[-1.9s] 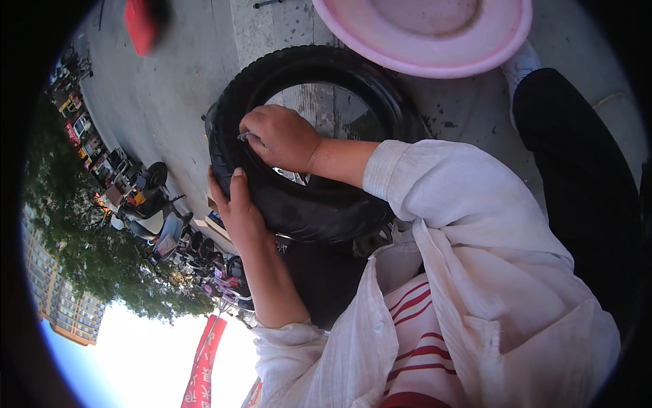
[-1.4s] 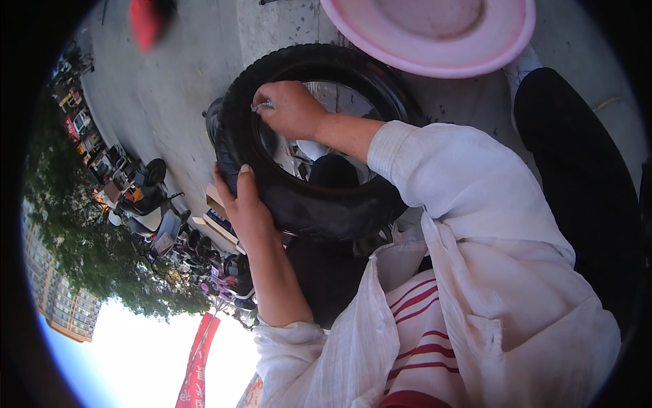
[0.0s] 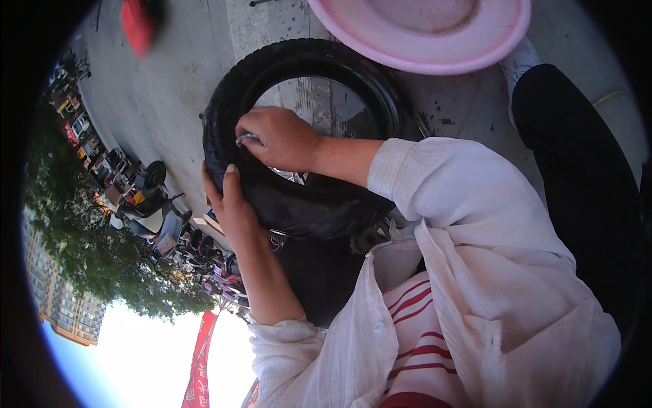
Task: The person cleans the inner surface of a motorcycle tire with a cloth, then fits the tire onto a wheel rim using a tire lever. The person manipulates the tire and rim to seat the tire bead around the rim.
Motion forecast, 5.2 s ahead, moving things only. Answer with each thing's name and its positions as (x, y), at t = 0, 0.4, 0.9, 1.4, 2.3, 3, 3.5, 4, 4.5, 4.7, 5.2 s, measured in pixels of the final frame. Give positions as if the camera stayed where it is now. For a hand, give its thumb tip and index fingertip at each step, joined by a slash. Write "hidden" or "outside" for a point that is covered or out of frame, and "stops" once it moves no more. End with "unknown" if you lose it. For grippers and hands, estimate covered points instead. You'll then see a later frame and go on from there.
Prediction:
black motorcycle tire: (310, 138) (311, 139) (317, 143) (317, 137) (326, 160) (346, 177) (347, 176) (334, 169) stops
gray cleaning cloth: (247, 139) (247, 117) (295, 183) (336, 70) outside (338, 183) (305, 168) (286, 115) (280, 132) (279, 145) (278, 121)
left hand: (230, 167)/(212, 158) (234, 169)/(215, 162) (236, 174)/(227, 163) (236, 169)/(217, 161) (285, 188)/(235, 184) (285, 197)/(248, 184) (283, 194)/(250, 179) (267, 186)/(243, 173) (259, 186)/(242, 173) stops
right hand: (247, 141)/(244, 133) (246, 124)/(242, 118) (298, 192)/(289, 189) (331, 58)/(325, 48) outside (321, 181)/(317, 163) (299, 174)/(300, 161) (282, 122)/(284, 113) (277, 142)/(276, 132) (277, 145)/(275, 135) (275, 134)/(274, 122)

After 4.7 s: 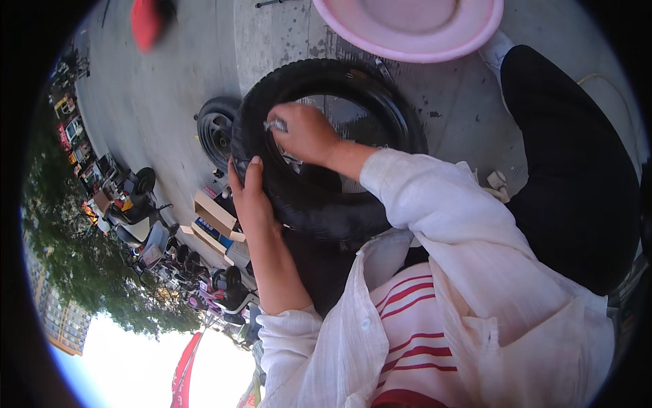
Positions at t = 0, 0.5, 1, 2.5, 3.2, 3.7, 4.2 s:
gray cleaning cloth: (276, 125) (277, 104) (275, 113) (289, 169) (272, 115) (312, 176) (308, 174)
left hand: (255, 159)/(239, 154) (256, 157)/(240, 151) (254, 157)/(239, 151) (240, 157)/(242, 152) (245, 162)/(247, 158) (241, 155)/(246, 150) (237, 151)/(236, 149)
right hand: (274, 125)/(273, 116) (274, 115)/(273, 105) (273, 123)/(271, 115) (288, 177)/(284, 168) (267, 124)/(266, 118) (318, 189)/(308, 184) (308, 182)/(304, 172)

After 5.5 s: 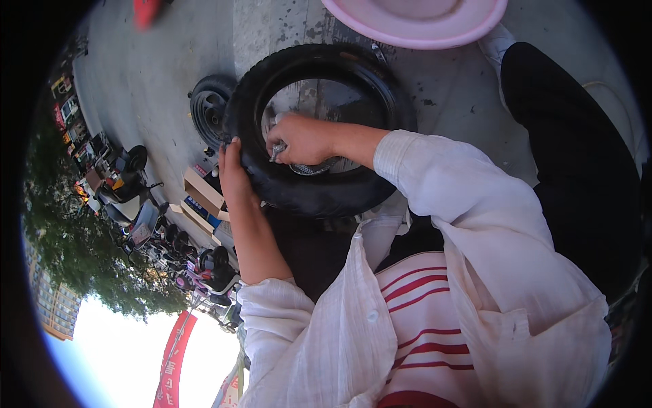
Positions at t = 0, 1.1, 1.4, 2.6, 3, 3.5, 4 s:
black motorcycle tire: (319, 131) (320, 120) (320, 120) (314, 117) (314, 121) stops
gray cleaning cloth: (279, 150) (422, 30) outside (321, 47) (320, 58) (286, 66) (265, 115)
left hand: (236, 141)/(235, 136) (238, 126)/(226, 120) (239, 127)/(226, 122) (245, 128)/(227, 121) (242, 128)/(227, 121) (243, 129)/(227, 122) (236, 130)/(226, 125)
right hand: (279, 160)/(273, 154) (424, 10)/(426, 6) outside (324, 51)/(321, 40) (324, 60)/(319, 47) (294, 69)/(287, 58) (272, 118)/(260, 109)

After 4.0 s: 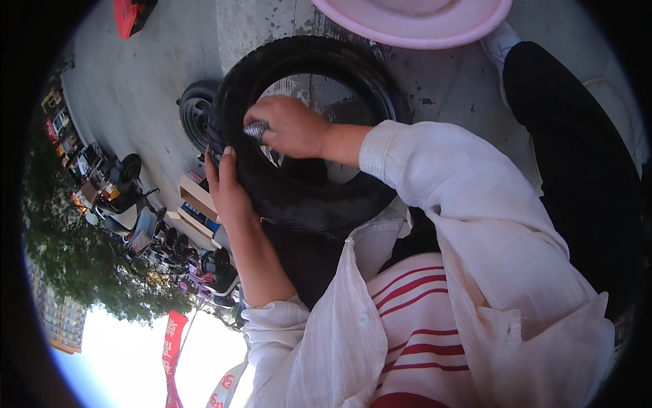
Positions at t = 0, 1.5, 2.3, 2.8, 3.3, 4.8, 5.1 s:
black motorcycle tire: (310, 135) (291, 113) (286, 113) (292, 112) (289, 112) (283, 105) (286, 104)
gray cleaning cloth: (256, 130) hidden (299, 176) (237, 129) (270, 140) (307, 160) (245, 133)
left hand: (227, 149)/(217, 141) (235, 161)/(209, 156) (224, 158)/(206, 153) (218, 153)/(202, 151) (219, 155)/(202, 156) (217, 146)/(199, 141) (217, 144)/(198, 138)
right hand: (264, 131)/(250, 123) outside (308, 173)/(292, 169) (242, 138)/(240, 126) (274, 146)/(278, 136) (312, 165)/(303, 155) (245, 137)/(244, 125)

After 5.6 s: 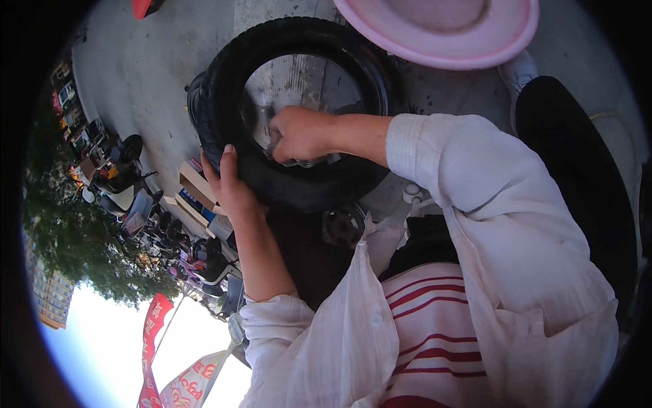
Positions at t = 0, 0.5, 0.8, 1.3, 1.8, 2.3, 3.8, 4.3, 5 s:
black motorcycle tire: (303, 114) (300, 113) (300, 112) (299, 113) (298, 112) (300, 109) (288, 120) (290, 112) (290, 110)
gray cleaning cloth: (288, 159) (309, 152) (279, 137) (309, 159) (333, 164) hidden outside outside (285, 22)
left hand: (227, 146)/(211, 141) (220, 143)/(209, 136) (222, 144)/(210, 136) (224, 144)/(210, 136) (224, 144)/(210, 137) (221, 139)/(208, 132) (256, 139)/(211, 138) (252, 137)/(212, 135) (250, 141)/(209, 137)
right hand: (281, 158)/(282, 147) (315, 164)/(305, 147) (270, 155)/(271, 150) (278, 161)/(277, 159) (318, 172)/(308, 168) (363, 65)/(358, 58) outside outside (281, 49)/(279, 41)

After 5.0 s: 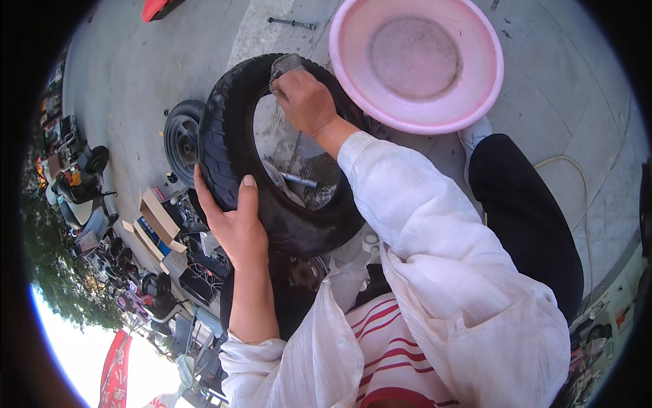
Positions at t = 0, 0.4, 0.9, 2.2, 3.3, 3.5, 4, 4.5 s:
black motorcycle tire: (285, 155) (285, 160) (283, 179) (63, 242) (183, 277) (239, 238) (264, 184) (246, 134)
gray cleaning cloth: (285, 68) (332, 91) (377, 114) (449, 57) stops
left hand: (247, 177)/(203, 165) (241, 177)/(205, 169) (256, 181)/(205, 178) (129, 268)/(120, 234) (208, 292)/(198, 259) (210, 287)/(193, 254) (207, 208)/(174, 194) (218, 153)/(167, 134)
right hand: (279, 94)/(279, 87) (335, 103)/(335, 99) (382, 108)/(387, 106) unknown

